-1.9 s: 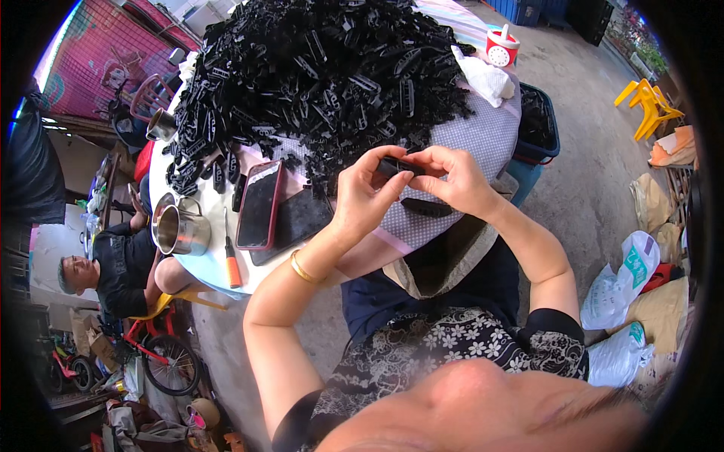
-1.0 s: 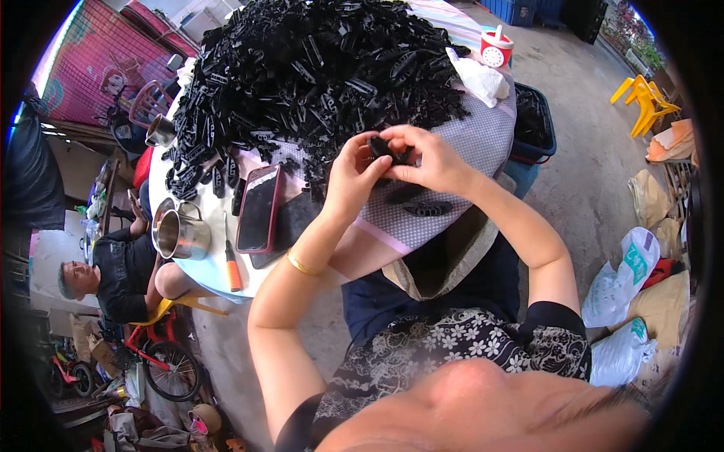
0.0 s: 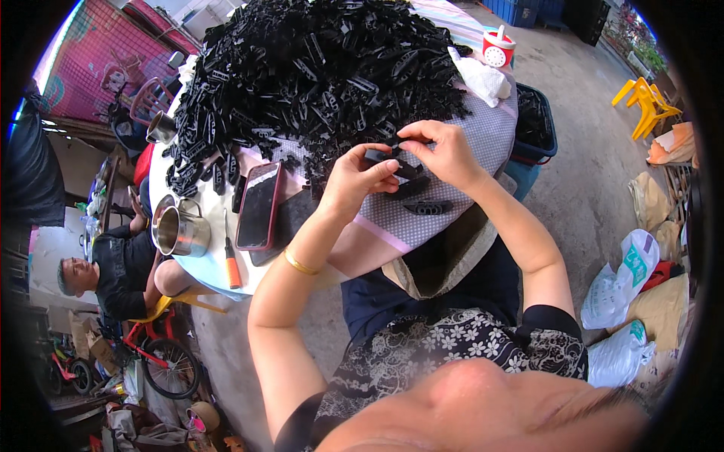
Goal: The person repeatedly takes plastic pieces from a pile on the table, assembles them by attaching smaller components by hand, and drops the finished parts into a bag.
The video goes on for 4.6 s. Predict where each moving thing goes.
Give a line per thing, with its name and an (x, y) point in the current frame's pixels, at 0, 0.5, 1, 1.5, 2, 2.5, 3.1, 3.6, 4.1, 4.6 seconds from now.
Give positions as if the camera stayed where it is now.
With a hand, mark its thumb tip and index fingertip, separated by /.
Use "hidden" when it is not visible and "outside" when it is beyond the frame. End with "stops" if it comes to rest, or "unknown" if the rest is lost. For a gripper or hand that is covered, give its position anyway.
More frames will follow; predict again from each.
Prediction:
beige woven sack: (441, 258) (441, 258) (441, 258) (441, 258) (441, 258) (441, 258) (441, 258) (441, 258) (455, 247) (446, 259)
black plastic piece: (429, 208) (429, 208) (429, 208) (429, 208) (429, 208) (429, 208) (446, 214) hidden hidden hidden
black plastic piece: (387, 162) (391, 161) (395, 161) (392, 184) (397, 188) (397, 171) (436, 197) (437, 205) hidden hidden
left hand: (393, 162)/(389, 149) (400, 167)/(394, 151) (396, 162)/(394, 141) (391, 153)/(402, 161) (397, 162)/(411, 171) (402, 185)/(402, 156) (438, 238)/(454, 204) (456, 248)/(465, 227) (403, 279)/(405, 264) (382, 293)/(388, 261)
right hand: (407, 141)/(405, 133) (414, 159)/(413, 151) (421, 157)/(421, 154) (416, 175)/(409, 173) (425, 182)/(415, 174) (414, 175)/(407, 152) (424, 157)/(419, 150) (437, 191)/(431, 181) (467, 231)/(465, 225) (466, 262)/(467, 254)

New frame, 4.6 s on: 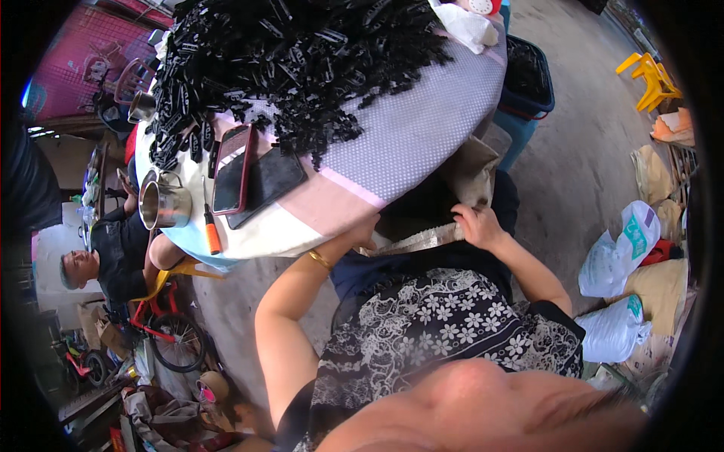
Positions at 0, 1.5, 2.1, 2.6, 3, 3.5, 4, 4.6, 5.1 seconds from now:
pile of black plastic pieces: (296, 52) (284, 35) (273, 31) (274, 28) (270, 34) (263, 42) stops
black plastic piece: hidden hidden hidden hidden hidden (287, 13) (275, 30) (391, 120) (392, 127)
left hand: (371, 250)/(376, 217) (264, 28)/(246, 62) (260, 5)/(281, 17) (254, 6)/(267, 10) (259, 27)/(260, 15) (274, 42)/(290, 14) (262, 51)/(257, 32) (388, 123)/(396, 104) (396, 136)/(398, 111)
right hand: (455, 218)/(455, 210) outside outside/(331, 0) outside/(291, 1) (297, 17)/outside (421, 98)/(415, 85) (424, 85)/(422, 76) (412, 111)/(413, 105) (414, 130)/(412, 123)

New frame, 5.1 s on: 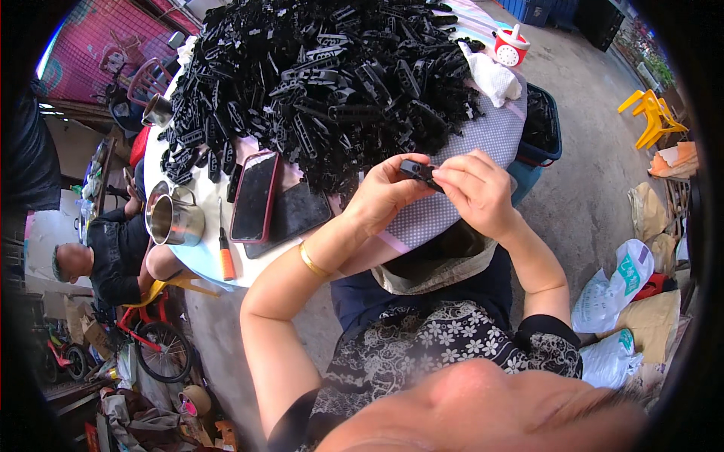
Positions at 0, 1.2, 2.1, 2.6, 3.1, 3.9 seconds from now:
black plastic piece: (355, 113) (358, 110) (416, 170) (422, 174) (455, 236) hidden
left hand: (423, 183)/(425, 157) (352, 128)/(353, 105) (422, 179)/(416, 156) (423, 184)/(425, 159) (402, 173)/(406, 126) (375, 135)/(361, 106)
right hand: (443, 180)/(443, 174) (460, 190)/(463, 179) (431, 175)/(434, 163) (435, 186)/(432, 159) (467, 245)/(464, 223) (452, 146)/(458, 140)

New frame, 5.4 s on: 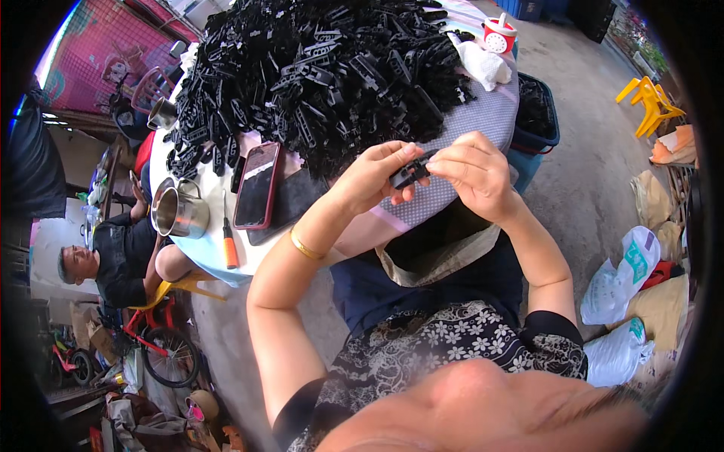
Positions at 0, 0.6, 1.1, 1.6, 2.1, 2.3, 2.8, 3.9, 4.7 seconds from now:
black plastic piece: hidden hidden hidden (341, 102) (407, 142) (398, 142) (408, 157) (421, 153) (423, 144)
left hand: (410, 142)/(424, 153) (422, 181)/(426, 152) (364, 108)/(343, 86) (342, 113)/(336, 90) (403, 152)/(401, 135) (403, 149)/(402, 132) (401, 136)/(415, 144) (425, 156)/(421, 142) (413, 140)/(413, 131)
right hand: (443, 170)/(436, 164) (439, 171)/(435, 150) (459, 239)/(456, 221) (462, 102)/(466, 93) (436, 132)/(434, 119) (423, 144)/(422, 132) (435, 156)/(424, 144) (445, 164)/(440, 149) (442, 154)/(439, 145)

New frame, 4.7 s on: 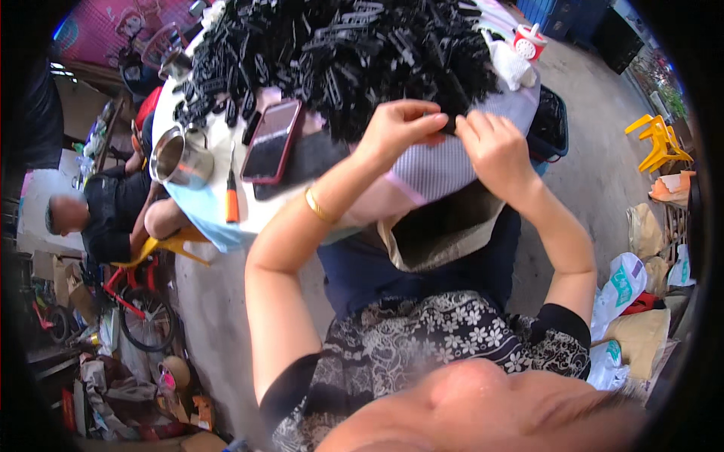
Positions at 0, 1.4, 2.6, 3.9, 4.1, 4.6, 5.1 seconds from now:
beige woven sack: (439, 229) (432, 218) (433, 247) (454, 229) (448, 226) stops
left hand: (440, 118)/(439, 111) (314, 160)/(314, 144) (342, 237)/(336, 239) (351, 262)/(341, 263) (347, 267)/(336, 273) (356, 306)/(345, 311) (367, 174)/(370, 165)
right hand: (466, 137)/(465, 127) (376, 215)/(360, 191) (451, 259)/(438, 247) (455, 267)/(454, 263) (484, 281)/(493, 276) (500, 316)/(507, 312) (475, 212)/(475, 207)

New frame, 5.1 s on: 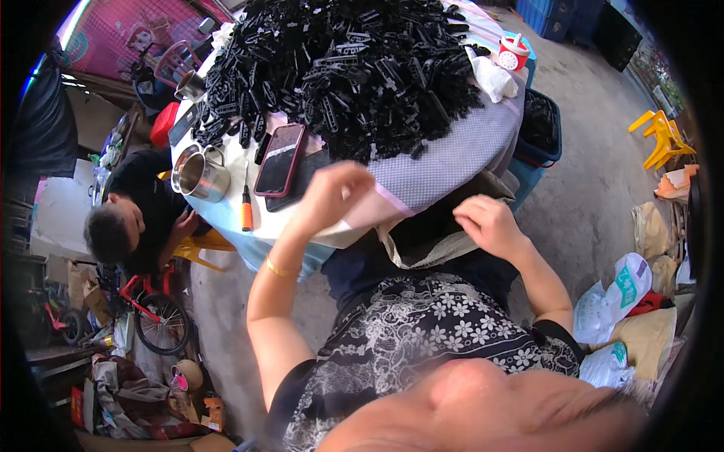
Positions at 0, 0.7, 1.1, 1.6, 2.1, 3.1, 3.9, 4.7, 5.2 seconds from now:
beige woven sack: (439, 232) (439, 232) (439, 232) (439, 232) (439, 232) (439, 232) (439, 232) (439, 232) (456, 231)
black plastic piece: hidden (321, 100) (326, 100) (355, 87) (373, 99) (415, 130) (412, 152) (428, 181) hidden
left hand: (363, 187)/(366, 179) (336, 103)/(315, 90) (336, 106)/(316, 91) (359, 95)/(349, 83) (391, 82)/(378, 70) (419, 143)/(421, 109) (402, 140)/(421, 142) (424, 197)/(430, 169) (436, 264)/(440, 259)
right hand: (461, 218)/(461, 213) (422, 152)/(423, 146) (425, 155)/(427, 149) (431, 146)/(430, 142) (471, 126)/(470, 120) (430, 131)/(432, 127) (431, 150)/(426, 145) (437, 185)/(438, 166) (454, 238)/(452, 221)

